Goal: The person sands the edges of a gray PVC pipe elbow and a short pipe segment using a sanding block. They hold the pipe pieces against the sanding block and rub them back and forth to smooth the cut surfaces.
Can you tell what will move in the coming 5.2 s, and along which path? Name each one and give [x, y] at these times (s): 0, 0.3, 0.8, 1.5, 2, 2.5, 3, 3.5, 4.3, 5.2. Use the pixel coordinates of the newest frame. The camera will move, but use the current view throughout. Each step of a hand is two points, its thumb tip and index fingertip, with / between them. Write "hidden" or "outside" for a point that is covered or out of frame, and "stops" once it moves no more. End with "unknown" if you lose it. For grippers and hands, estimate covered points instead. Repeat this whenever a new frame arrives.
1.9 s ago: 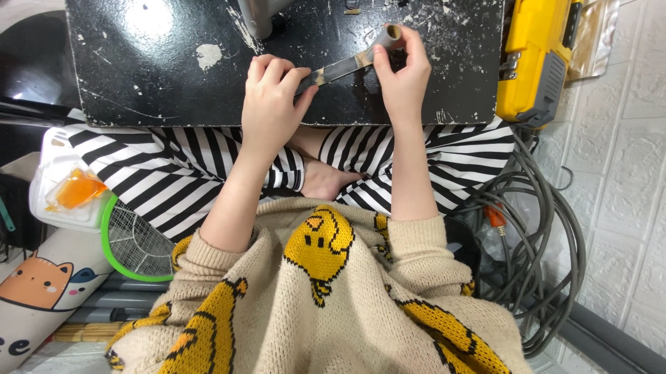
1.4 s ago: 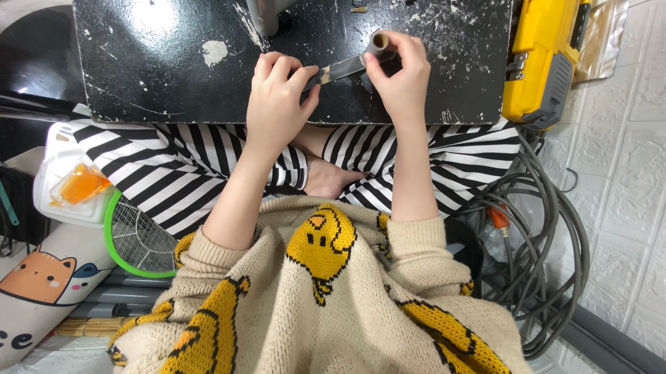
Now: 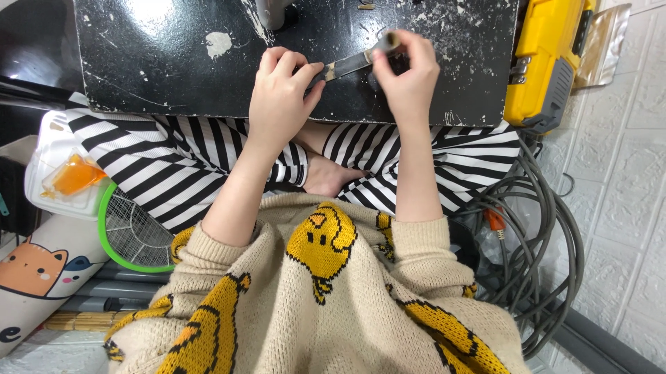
short gray PVC pipe segment: [383, 47] [378, 51] [387, 45] [387, 47] [381, 67] [389, 62] [413, 41] [409, 32] [406, 35] [398, 38]
right hand: [380, 51]/[389, 34] [370, 56]/[383, 44] [380, 48]/[392, 37] [384, 51]/[385, 37] [363, 62]/[369, 59] [373, 57]/[371, 58] [429, 30]/[419, 25] [394, 27]/[402, 31] [389, 31]/[395, 33] [384, 34]/[393, 27]

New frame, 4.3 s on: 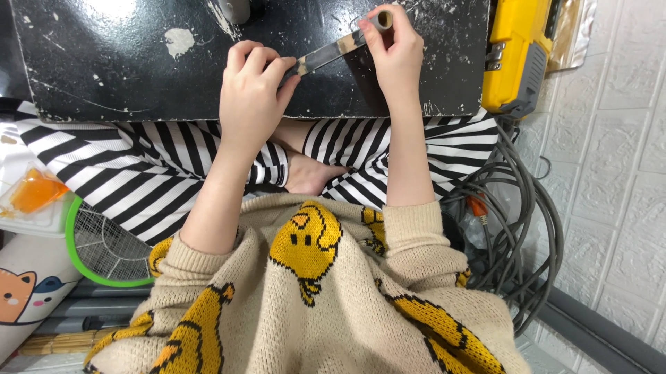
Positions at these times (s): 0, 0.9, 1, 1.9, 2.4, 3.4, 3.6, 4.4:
right hand: [361, 20]/[368, 22] [357, 23]/[366, 15] [355, 28]/[362, 10] [392, 24]/[392, 4] [389, 33]/[381, 12] [384, 33]/[384, 13] [385, 34]/[382, 12] [380, 30]/[382, 12]

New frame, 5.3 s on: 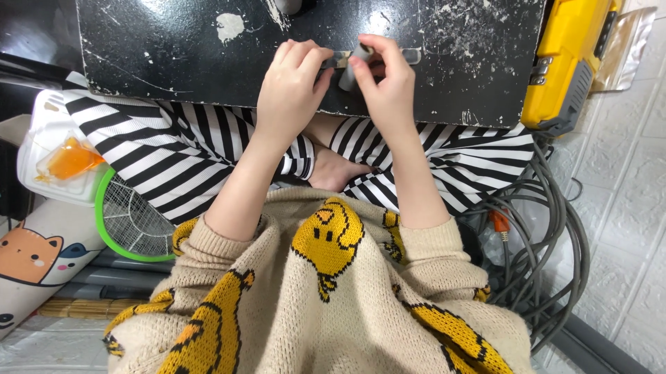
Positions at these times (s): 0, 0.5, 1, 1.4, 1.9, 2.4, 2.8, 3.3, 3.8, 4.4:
short gray PVC pipe segment: [355, 65] [400, 33] [388, 39] [382, 42] [386, 39] [377, 46] [356, 61] [357, 60] [355, 62] [370, 54]
flat gray and beige sanding stick: [358, 58] [358, 58] [376, 54] [377, 56] [373, 56] [375, 56] [388, 49] [389, 49] [385, 49] [374, 56]
left hand: [329, 66]/[328, 56] [328, 75]/[333, 63] [337, 76]/[335, 74] stops
right hand: [355, 59]/[360, 40] [402, 26]/[420, 6] [372, 47]/[391, 25] [364, 50]/[382, 26] [373, 45]/[387, 23] [362, 50]/[381, 25] [342, 71]/[353, 46] [345, 68]/[354, 49] [346, 66]/[357, 45] [360, 55]/[376, 35]

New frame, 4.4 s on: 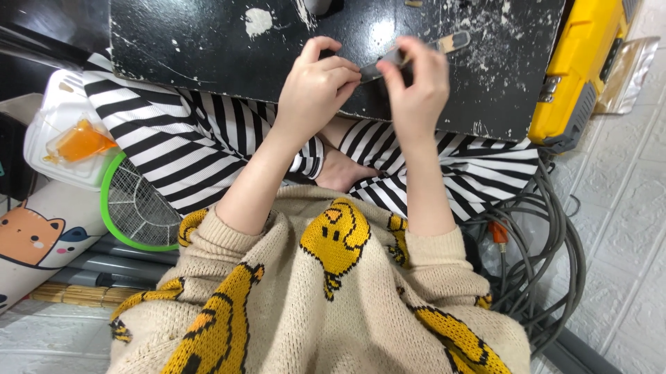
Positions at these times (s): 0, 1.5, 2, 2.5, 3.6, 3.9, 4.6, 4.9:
short gray PVC pipe segment: [392, 60] [378, 70] [379, 72] [377, 72] [385, 67] [396, 64] [391, 61] [383, 64]
right hand: [382, 61]/[400, 42] [370, 73]/[382, 57] [371, 76]/[381, 58] [370, 76]/[381, 58] [379, 72]/[391, 52] [385, 70]/[400, 49] [381, 65]/[395, 45] [376, 66]/[391, 45]

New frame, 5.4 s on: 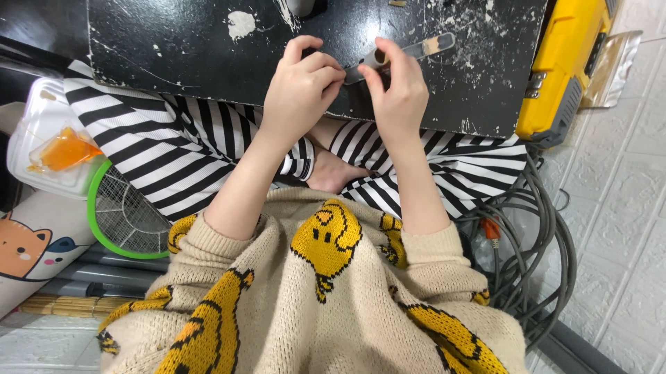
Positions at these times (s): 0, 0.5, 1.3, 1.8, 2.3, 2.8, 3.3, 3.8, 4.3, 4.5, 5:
short gray PVC pipe segment: [375, 59] [370, 65] [363, 72] [375, 67] [372, 66] [372, 68] [382, 64] [376, 71] [448, 40] [455, 44] [455, 40]
flat gray and beige sanding stick: [390, 58] [390, 60] [389, 60] [389, 60] [387, 61] [387, 61] [390, 59] [384, 54] [388, 55] [391, 48] [378, 45]
left hand: [340, 77]/[341, 76] [341, 77]/[341, 77] [340, 78]/[339, 78] [340, 77]/[340, 77] [340, 77]/[340, 77] [341, 76]/[340, 77] [340, 78]/[340, 76] [341, 77]/[341, 77] [350, 84]/[344, 66] [348, 66]/[342, 69] [343, 68]/[343, 68]
right hand: [363, 64]/[379, 42] [358, 70]/[374, 49] [352, 78]/[364, 59] [363, 71]/[379, 51] [360, 72]/[375, 52] [361, 73]/[375, 53] [371, 69]/[386, 49] [369, 74]/[388, 52] [448, 35]/[472, 20] [459, 40]/[477, 22] [441, 41]/[462, 30]

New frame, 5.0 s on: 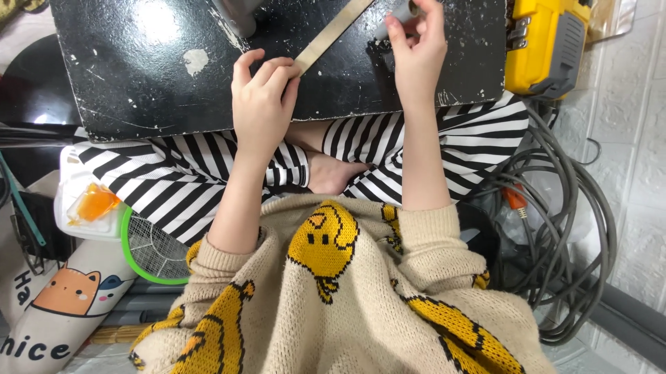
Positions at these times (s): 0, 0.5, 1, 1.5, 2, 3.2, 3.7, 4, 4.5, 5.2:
short gray PVC pipe segment: [403, 14] [392, 20] [381, 27] [386, 26] [401, 21] [354, 45] [356, 43] [357, 46] [366, 36] [358, 38]
flat gray and beige sanding stick: [323, 42] [340, 58] [338, 60] [340, 59] [335, 52] [334, 58] stops
left hand: [295, 73]/[295, 73] [298, 75]/[299, 73] [298, 74]/[300, 70] [299, 73]/[299, 70] [311, 84]/[305, 82] stops
right hand: [389, 18]/[406, 2] [378, 24]/[394, 1] [370, 33]/[379, 9] [374, 29]/[386, 5] [394, 22]/[416, 1] [343, 52]/[356, 28] [347, 47]/[361, 22] [349, 52]/[363, 24] [365, 36]/[377, 15] [365, 47]/[364, 14]

